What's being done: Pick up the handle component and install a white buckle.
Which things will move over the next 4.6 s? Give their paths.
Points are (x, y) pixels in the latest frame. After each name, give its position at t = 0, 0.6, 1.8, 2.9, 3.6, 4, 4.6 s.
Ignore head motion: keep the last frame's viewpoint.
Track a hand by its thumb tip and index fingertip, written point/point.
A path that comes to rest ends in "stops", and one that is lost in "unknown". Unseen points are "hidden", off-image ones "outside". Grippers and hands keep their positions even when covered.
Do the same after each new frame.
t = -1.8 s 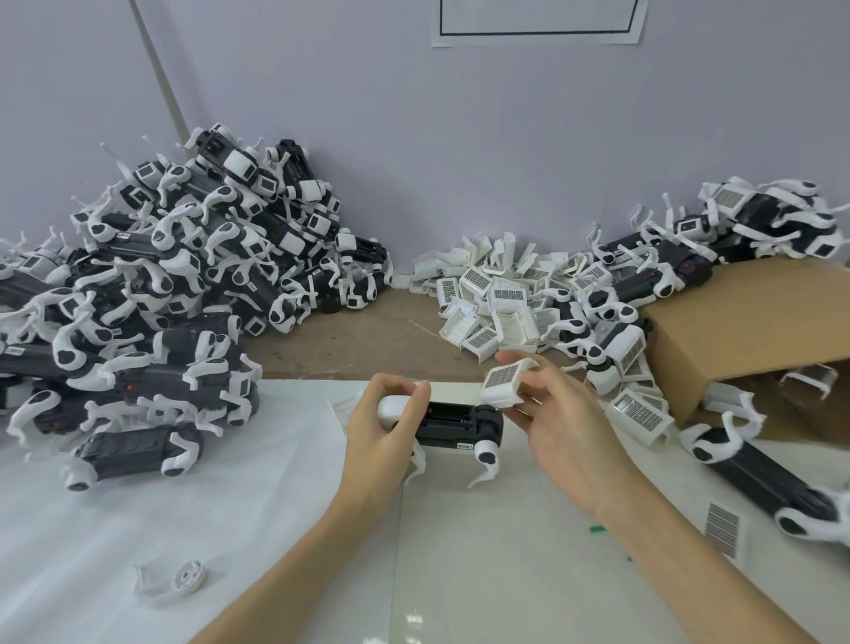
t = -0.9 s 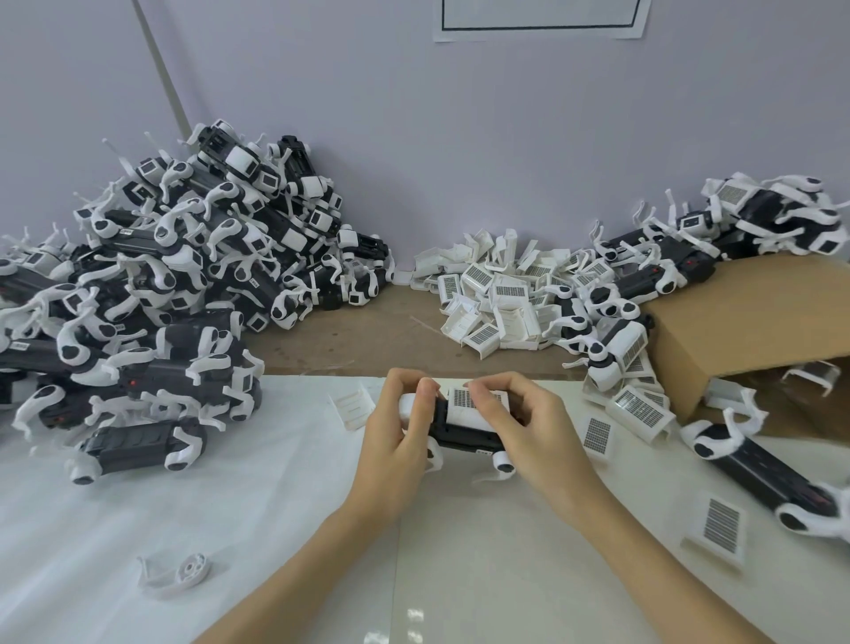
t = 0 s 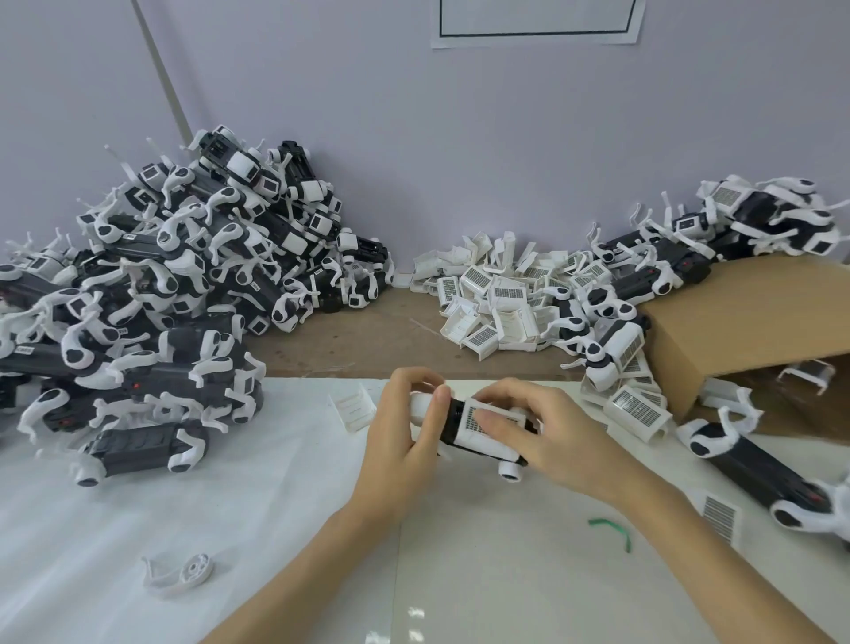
black and white toy robot dog body: (467, 430) (478, 429) (497, 437) (486, 418) (493, 439) (498, 419) (488, 422)
white buckle cover with grille: (489, 428) (487, 432) (499, 425) (495, 426) (504, 425) (513, 410) (491, 408)
left hand: (444, 391)/(445, 389) (467, 411)/(463, 380) (496, 436)/(490, 413) (482, 424)/(467, 376) (503, 443)/(460, 415) (498, 418)/(460, 405) (455, 376)/(459, 400)
right hand: (476, 415)/(470, 407) (478, 438)/(484, 410) (523, 404)/(496, 403) (504, 437)/(502, 404) (515, 414)/(488, 411) (507, 444)/(491, 389) (505, 440)/(494, 424)

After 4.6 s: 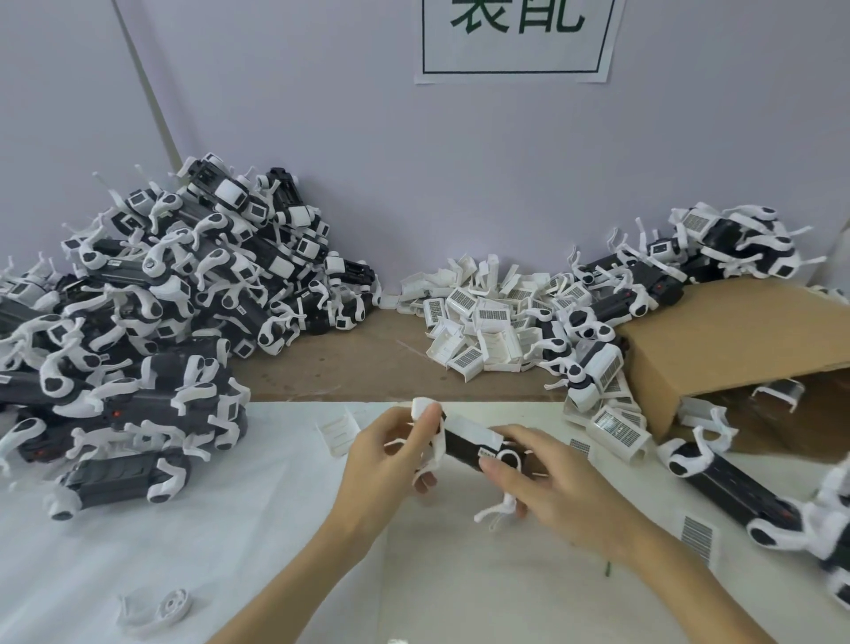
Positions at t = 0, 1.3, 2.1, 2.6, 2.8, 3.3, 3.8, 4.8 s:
black and white toy robot dog body: (351, 271) (354, 272) (423, 373) (492, 443) (483, 450) (493, 436) (494, 437) (509, 455)
left hand: (438, 401)/(443, 424) (323, 296)/(328, 287) (413, 379)/(415, 363) (448, 418)/(447, 402) (465, 430)/(442, 395) (489, 468)/(463, 408) (443, 456)/(448, 382) (559, 484)/(519, 416)
right hand: (488, 465)/(477, 447) (518, 362)/(488, 374) (537, 400)/(509, 405) (528, 422)/(488, 434) (515, 438)/(492, 429) (527, 432)/(508, 390) (536, 420)/(501, 432) (514, 476)/(476, 441)

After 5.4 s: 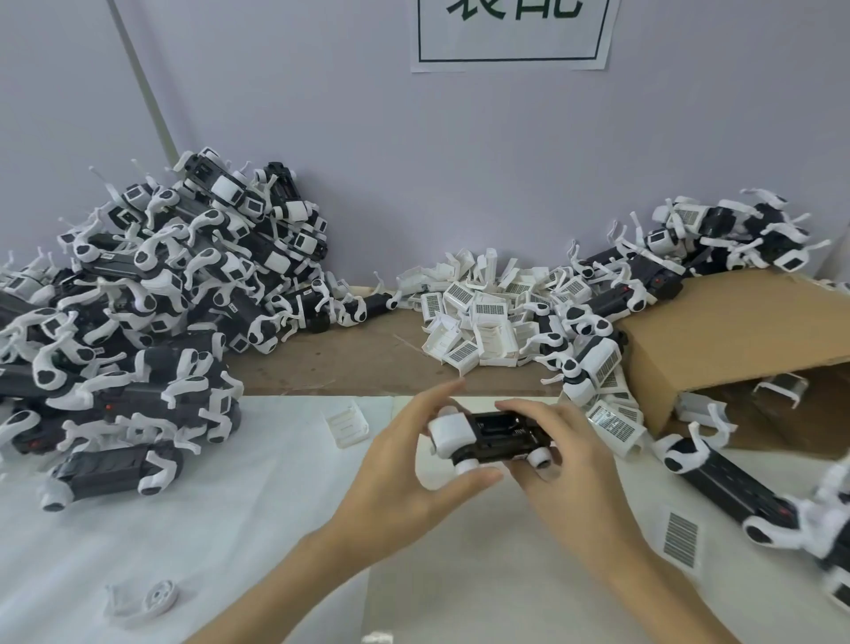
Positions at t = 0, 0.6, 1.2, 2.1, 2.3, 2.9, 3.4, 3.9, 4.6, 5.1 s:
black and white toy robot dog body: (491, 437) (489, 433) (477, 426) (455, 428) (475, 425) (459, 439) (414, 460) (447, 416) (434, 415) (439, 422)
white buckle cover with grille: (462, 355) (462, 355) (462, 355) (462, 355) (462, 355) (462, 355) (462, 355) (462, 355) (459, 354) (500, 374)
left hand: (494, 465)/(472, 390) (478, 473)/(446, 369) (447, 424)/(437, 386) (448, 430)/(423, 417) (436, 404)/(446, 431) (392, 379)/(434, 391) (336, 365)/(385, 407) (434, 416)/(418, 401) (413, 410)/(404, 396) (414, 417)/(411, 407)
right hand: (507, 456)/(501, 403) (536, 403)/(495, 415) (513, 423)/(501, 393) (490, 453)/(483, 411) (513, 431)/(478, 428) (479, 464)/(494, 395) (427, 516)/(455, 431) (481, 430)/(463, 419) (470, 364)/(450, 349) (517, 362)/(505, 343)

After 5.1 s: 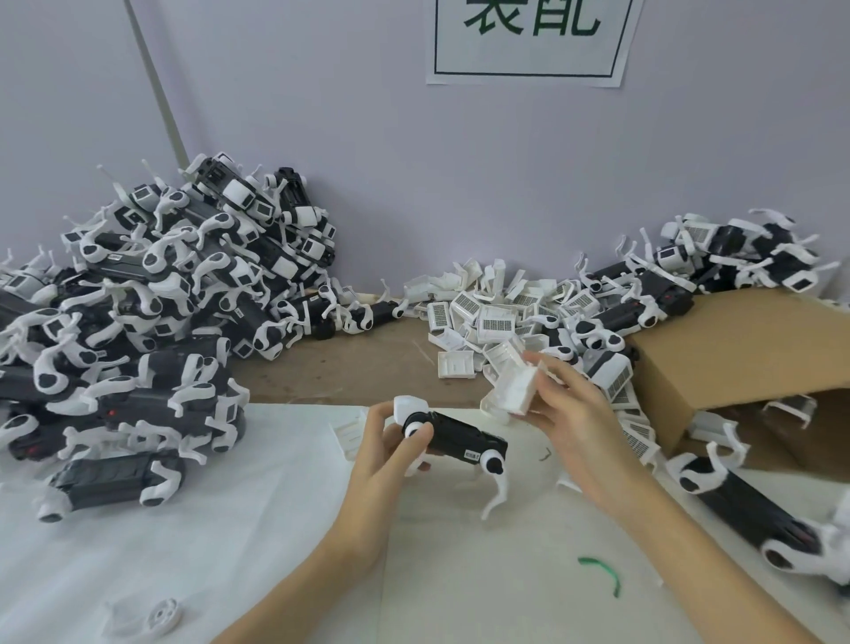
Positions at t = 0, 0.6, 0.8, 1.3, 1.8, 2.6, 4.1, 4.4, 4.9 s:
black and white toy robot dog body: (454, 437) (455, 448) (455, 445) (460, 452) (452, 454) (462, 471) (468, 452) (479, 466) (473, 463)
white buckle cover with grille: (514, 388) (485, 432) (482, 440) (482, 445) (475, 443) (487, 465) (470, 454) (481, 450) (469, 449)
left hand: (430, 431)/(424, 420) (439, 448)/(434, 426) (441, 446)/(433, 422) (439, 451)/(440, 428) (461, 446)/(447, 432) (472, 472)/(460, 424) (476, 474)/(457, 402) (476, 479)/(470, 429) (462, 464)/(461, 432)
right hand: (532, 377)/(519, 356) (481, 445)/(488, 413) (468, 455)/(473, 423) (468, 465)/(470, 428) (482, 473)/(472, 415) (490, 452)/(481, 461) (485, 445)/(479, 436) (518, 413)/(484, 440) (468, 484)/(478, 443)

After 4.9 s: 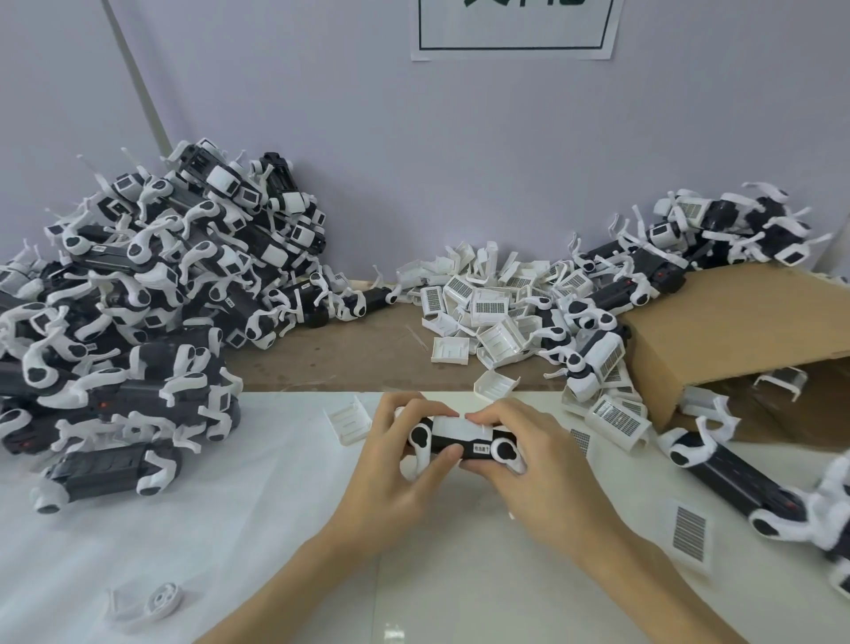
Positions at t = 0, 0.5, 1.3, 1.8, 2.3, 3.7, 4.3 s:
black and white toy robot dog body: (465, 444) (466, 448) (479, 428) (464, 434) (460, 436) (470, 405) (472, 411)
white buckle cover with grille: (461, 430) (472, 436) (490, 420) (472, 438) (471, 440) (479, 390) (476, 393)
left hand: (454, 445)/(453, 414) (466, 449)/(456, 412) (467, 418)/(467, 383) (448, 459)/(441, 388) (456, 430)/(448, 392) (402, 381)/(447, 377) (409, 395)/(404, 367)
right hand: (461, 464)/(470, 424) (469, 464)/(464, 418) (473, 448)/(467, 394) (481, 447)/(475, 396) (483, 435)/(470, 420) (487, 414)/(486, 368) (505, 383)/(497, 410)

